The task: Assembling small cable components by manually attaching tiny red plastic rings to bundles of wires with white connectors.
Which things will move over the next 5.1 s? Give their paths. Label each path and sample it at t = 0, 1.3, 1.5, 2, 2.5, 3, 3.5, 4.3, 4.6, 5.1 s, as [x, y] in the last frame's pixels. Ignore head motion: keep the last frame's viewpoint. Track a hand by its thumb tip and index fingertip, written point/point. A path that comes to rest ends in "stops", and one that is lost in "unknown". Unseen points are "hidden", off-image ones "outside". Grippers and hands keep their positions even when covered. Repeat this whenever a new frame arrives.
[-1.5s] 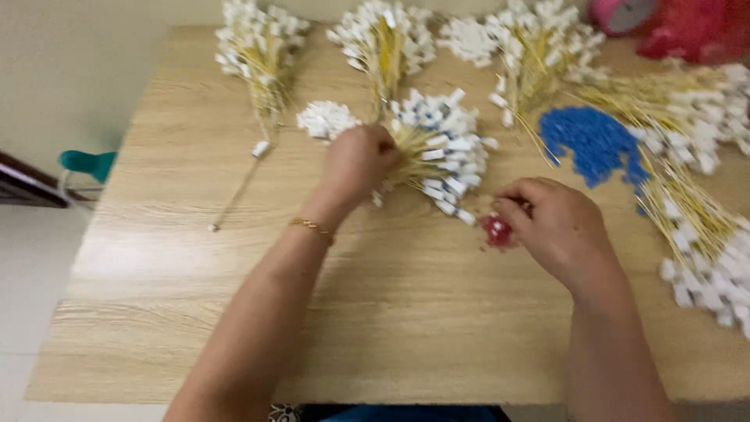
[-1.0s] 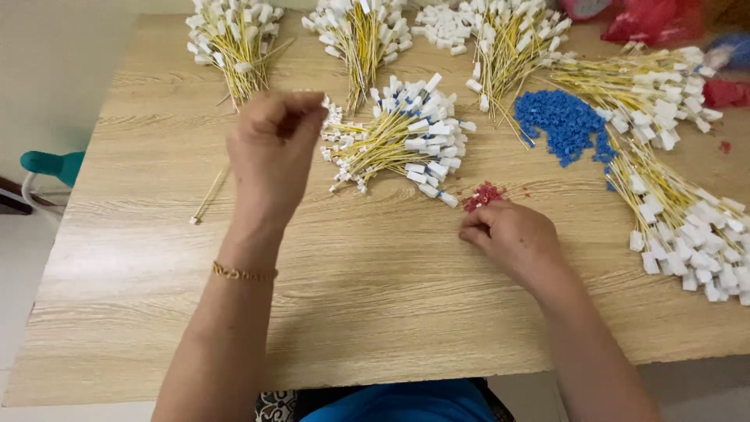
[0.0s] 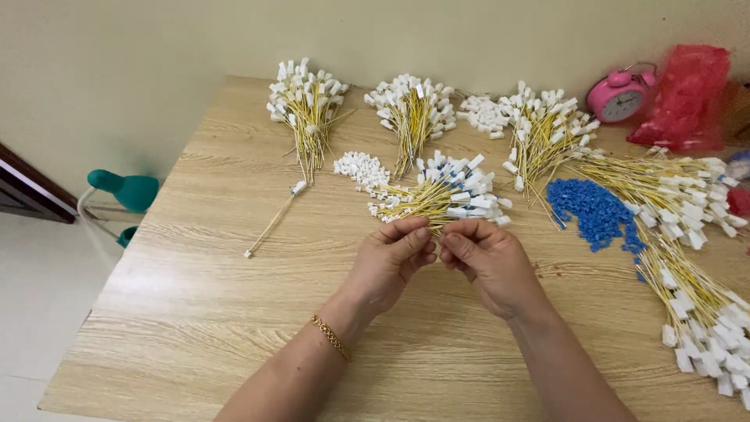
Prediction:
yellow wire with white connectors: [438, 234] [443, 241] [447, 240] [456, 254] [455, 255] [456, 255] [453, 259] [264, 197] [274, 200] [274, 200]
left hand: [419, 232]/[424, 223] [424, 238]/[430, 229] [427, 242]/[426, 223] [435, 251]/[433, 226] [433, 252]/[435, 223] [436, 254]/[438, 226] [434, 261]/[438, 226] [247, 223]/[246, 214] [353, 218]/[350, 208] [407, 227]/[401, 221]
right hand: [457, 237]/[450, 234] [455, 247]/[449, 240] [456, 248]/[454, 239] [452, 258]/[448, 244] [449, 260]/[448, 252] [448, 260]/[448, 253] [451, 263]/[447, 257] [489, 230]/[483, 218] [530, 262]/[531, 252] [531, 288]/[531, 276]

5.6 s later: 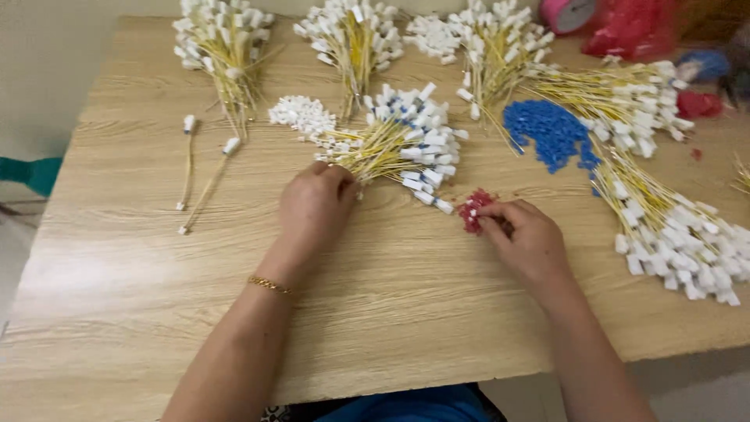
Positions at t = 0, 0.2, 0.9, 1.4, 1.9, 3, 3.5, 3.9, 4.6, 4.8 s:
yellow wire with white connectors: hidden hidden [391, 184] [394, 182] [395, 195] [401, 204] [369, 174] [220, 165] [207, 165] [207, 165]
left hand: [357, 184]/[349, 181] [353, 169]/[348, 164] [367, 180]/[370, 172] [362, 180]/[366, 169] [370, 191]/[370, 168] [372, 202]/[375, 171] [314, 172]/[315, 144] [189, 186]/[185, 176] [334, 162]/[332, 157] [339, 163]/[333, 158]
right hand: [483, 221]/[485, 212] [476, 204]/[480, 198] [458, 192]/[466, 191] [396, 194]/[390, 183] [385, 193]/[386, 182] [396, 207]/[389, 200] [402, 183]/[399, 168] [463, 169]/[465, 156] [449, 206]/[459, 204] [451, 201]/[460, 199]

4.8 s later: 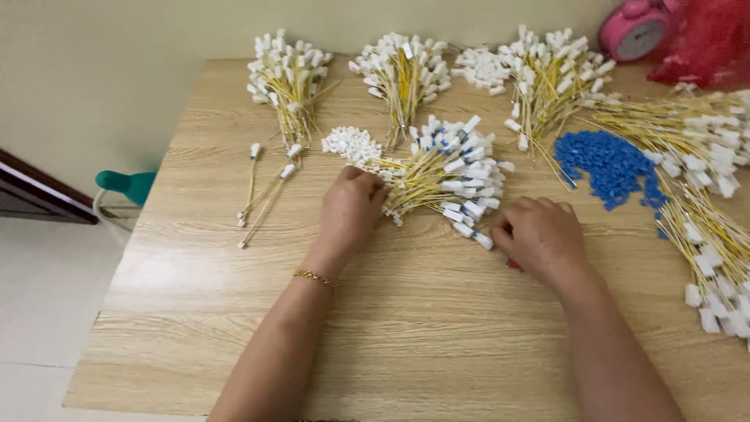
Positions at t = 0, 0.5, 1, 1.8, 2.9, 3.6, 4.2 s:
yellow wire with white connectors: hidden [411, 194] [436, 216] [438, 231] [388, 188] [268, 181] [268, 181]
left hand: [384, 189]/[379, 183] [382, 186]/[378, 184] [406, 217]/[409, 209] [415, 230]/[415, 204] [338, 180]/[342, 169] [362, 205]/[360, 202] [411, 210]/[407, 208]
right hand: [496, 230]/[505, 229] [508, 200]/[504, 190] [429, 219]/[430, 211] [428, 234]/[427, 225] [463, 198]/[459, 187] [507, 218]/[514, 213] [503, 241]/[506, 238]

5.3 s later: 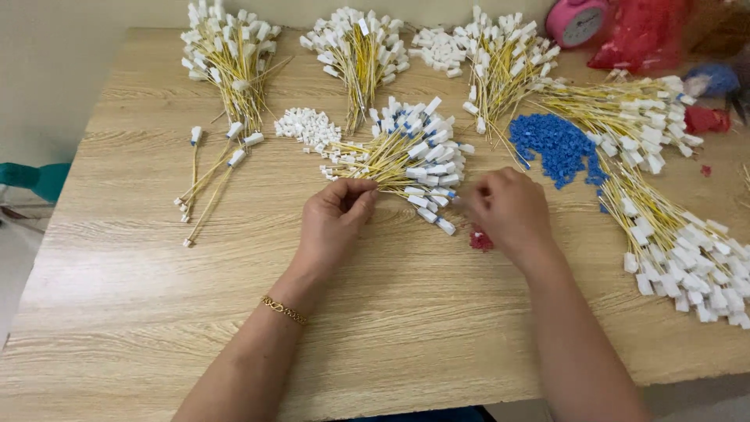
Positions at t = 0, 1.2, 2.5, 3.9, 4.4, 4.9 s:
right hand: [472, 195]/[483, 199] [401, 200]/[397, 188] [390, 210]/[392, 200] [394, 211]/[389, 199] [393, 211]/[392, 203] [396, 215]/[391, 205]

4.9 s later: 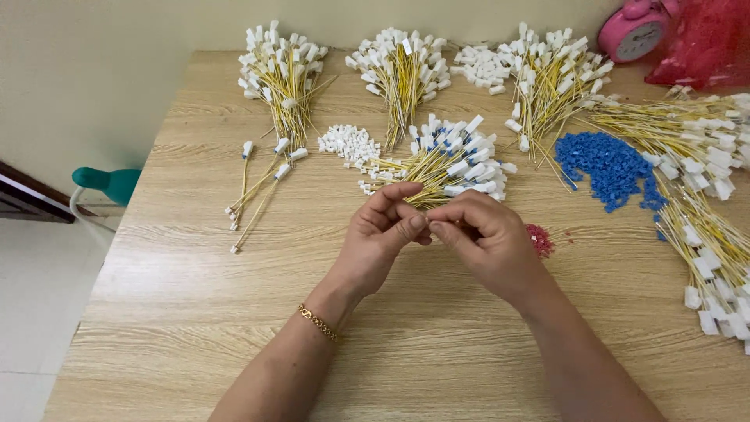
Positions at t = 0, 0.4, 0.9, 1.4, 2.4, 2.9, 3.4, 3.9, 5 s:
yellow wire with white connectors: [445, 225] [448, 221] [260, 167] [262, 188] [262, 188] [262, 188] [262, 188] [262, 188] hidden
yellow wire with white connectors: hidden hidden hidden hidden hidden [398, 198] [428, 211] [437, 222] [385, 170]
left hand: [418, 219]/[420, 189] [426, 223]/[429, 200] [207, 156]/[203, 150] [318, 193]/[314, 179] [375, 186]/[368, 184] [372, 196]/[367, 193] [400, 211]/[407, 201] [409, 222]/[410, 197] [322, 161]/[320, 143]
right hand: [438, 229]/[433, 219] [440, 225]/[433, 218] [517, 217]/[516, 212] [505, 231]/[511, 228] [528, 197]/[524, 188] [517, 201]/[519, 190] [424, 215]/[419, 203] [423, 225]/[421, 212] [501, 180]/[501, 165]

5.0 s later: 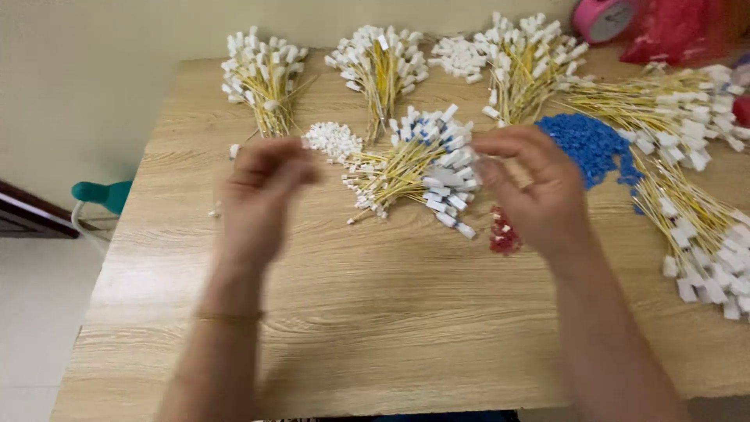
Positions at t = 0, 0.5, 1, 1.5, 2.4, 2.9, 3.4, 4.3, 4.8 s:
yellow wire with white connectors: [359, 171] [243, 182] [241, 188] stops
yellow wire with white connectors: hidden hidden hidden [385, 184] [415, 208] [422, 215] [421, 217] [250, 143] [251, 178]
left hand: [300, 167]/[297, 150] [210, 210]/[209, 203] [353, 181]/[356, 175] [354, 181]/[350, 178] [390, 211]/[394, 200] [395, 214]/[397, 194] [395, 213]/[397, 190] [196, 167]/[188, 158] [242, 211]/[238, 203]
right hand: [476, 174]/[474, 158] [484, 235]/[490, 231] [485, 223]/[493, 220] [498, 206]/[495, 201] [407, 214]/[404, 202] [409, 218]/[406, 204] [411, 222]/[407, 210] [501, 203]/[500, 197] [499, 222]/[507, 217]

